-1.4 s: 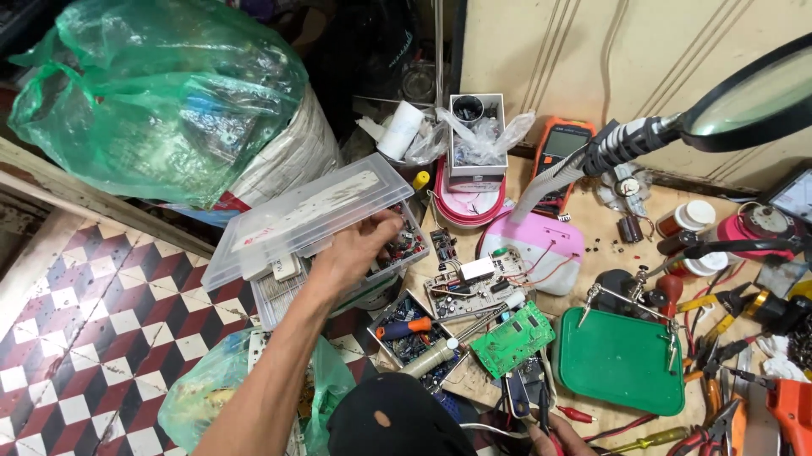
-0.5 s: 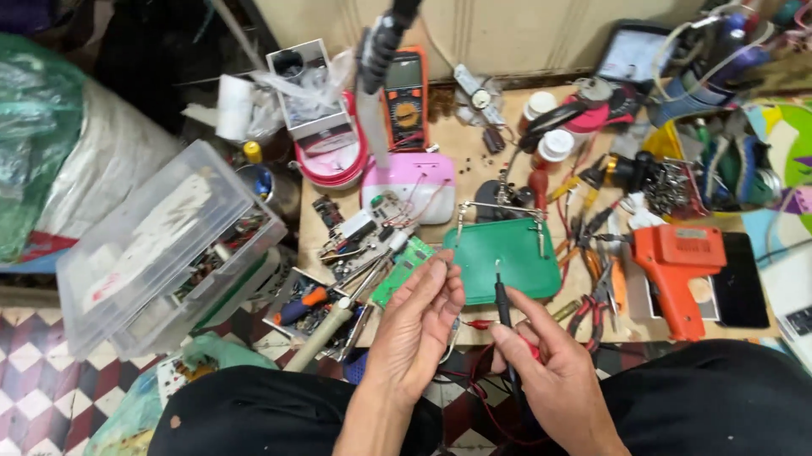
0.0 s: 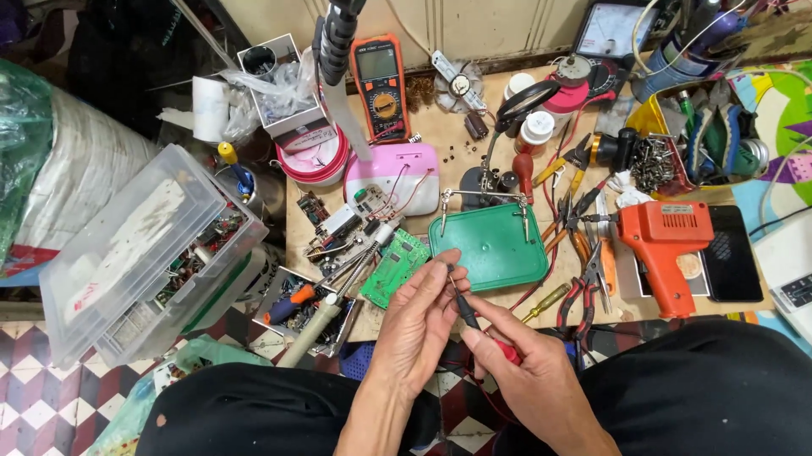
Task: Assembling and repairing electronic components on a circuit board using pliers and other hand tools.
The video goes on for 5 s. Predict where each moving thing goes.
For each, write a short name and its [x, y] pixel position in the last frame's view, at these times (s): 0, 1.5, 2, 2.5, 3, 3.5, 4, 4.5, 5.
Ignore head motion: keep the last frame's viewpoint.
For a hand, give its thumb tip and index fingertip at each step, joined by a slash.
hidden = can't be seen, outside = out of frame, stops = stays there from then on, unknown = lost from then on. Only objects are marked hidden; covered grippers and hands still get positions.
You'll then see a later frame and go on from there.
black multimeter probe: [468, 315] [464, 335] [452, 351] [446, 315] [446, 316] [447, 316] [466, 373] [462, 323] [458, 282]
red multimeter probe: [505, 350] [519, 342] hidden hidden hidden hidden [525, 309] [505, 277] [503, 282]
tiny black electronic component: [450, 267] [454, 273] [470, 307] [471, 298] [471, 299] [474, 301] [485, 283] [478, 267] [478, 269]
left hand: [438, 269]/[456, 253] [456, 284]/[459, 265] [464, 302]/[467, 284] [466, 304]/[469, 285] [466, 305]/[468, 285] [467, 305]/[468, 287] [452, 319]/[470, 321] [452, 272]/[459, 259] [470, 282]/[470, 274]
right hand: [472, 345]/[463, 297] [510, 298]/[498, 302] [503, 325]/[495, 309] [487, 312]/[475, 288] [483, 310]/[471, 292] [484, 312]/[472, 293] [499, 297]/[487, 284] [492, 275]/[482, 265] [492, 278]/[480, 270]

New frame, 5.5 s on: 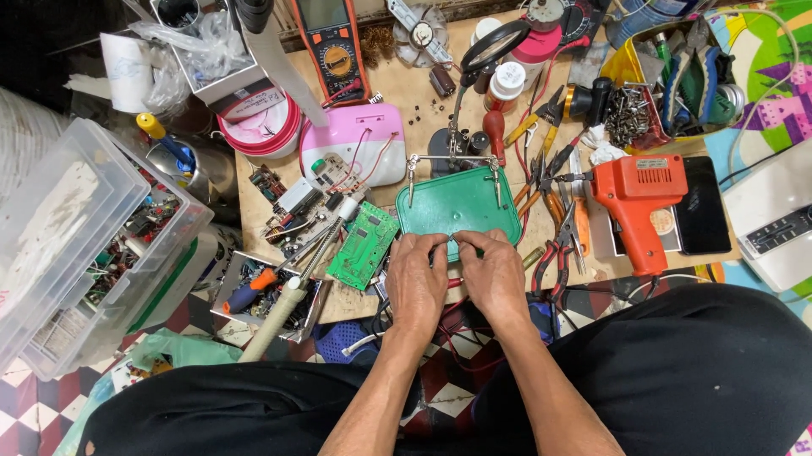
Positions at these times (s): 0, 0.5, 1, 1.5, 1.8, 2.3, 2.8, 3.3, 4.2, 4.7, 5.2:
clear plastic box lid: [53, 237] [53, 237] [53, 237] [53, 237] [53, 237] [53, 237] [53, 237] [53, 237] outside outside [1, 213]
black multimeter probe: [431, 255] hidden hidden hidden hidden hidden hidden hidden [420, 254] [429, 240] [422, 236]
left hand: [443, 249]/[446, 241] [443, 249]/[448, 242] [443, 249]/[448, 242] [452, 251]/[456, 241] [456, 248]/[458, 238] [434, 198]/[432, 196] [418, 113]/[418, 115] [374, 145]/[382, 144] [135, 216]/[90, 164] [158, 179]/[173, 172] [189, 199]/[193, 195]
right hand: [464, 247]/[453, 240] [464, 248]/[453, 240] [466, 249]/[454, 240] [476, 249]/[462, 239] [479, 247]/[470, 237] [470, 244]/[465, 233] [463, 249]/[463, 235] [462, 240]/[451, 231] [427, 282]/[420, 276] [436, 265]/[428, 262] [429, 261]/[424, 257]

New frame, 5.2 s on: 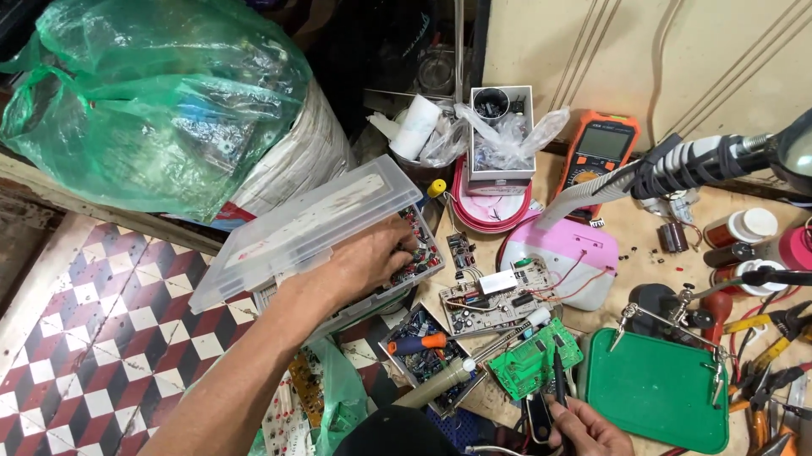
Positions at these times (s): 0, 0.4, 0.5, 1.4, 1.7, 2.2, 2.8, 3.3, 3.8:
left hand: [402, 258]/[405, 255] [395, 261]/[398, 248] [397, 255]/[400, 238] [402, 254]/[407, 249] [402, 257]/[403, 243] [400, 260]/[411, 248] [409, 262]/[410, 250] [407, 256]/[405, 246] [349, 237]/[397, 215]

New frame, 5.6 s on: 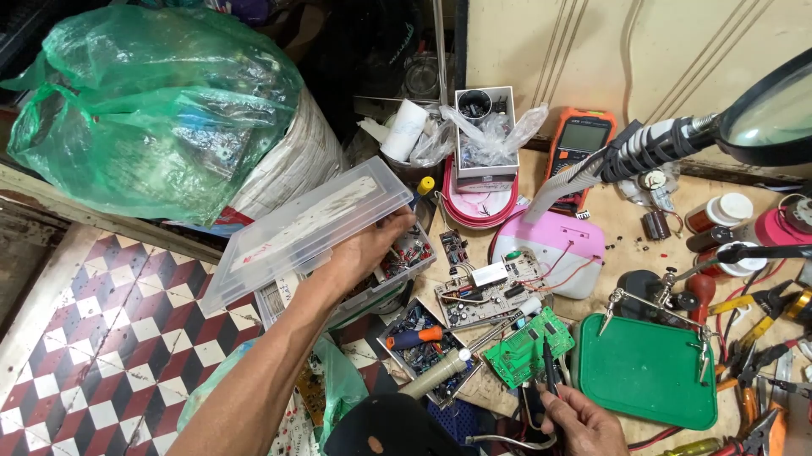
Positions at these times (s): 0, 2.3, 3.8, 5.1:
clear plastic box lid: [307, 233] [308, 240] [352, 256] [352, 256]
black multimeter probe: [548, 369] [545, 373] [707, 450] [665, 450]
left hand: [408, 219]/[402, 212] [394, 234]/[391, 225] [652, 422]/[651, 421] [637, 394]/[641, 384]
right hand: [549, 402]/[542, 393] [547, 405]/[534, 401] outside/[676, 443] outside

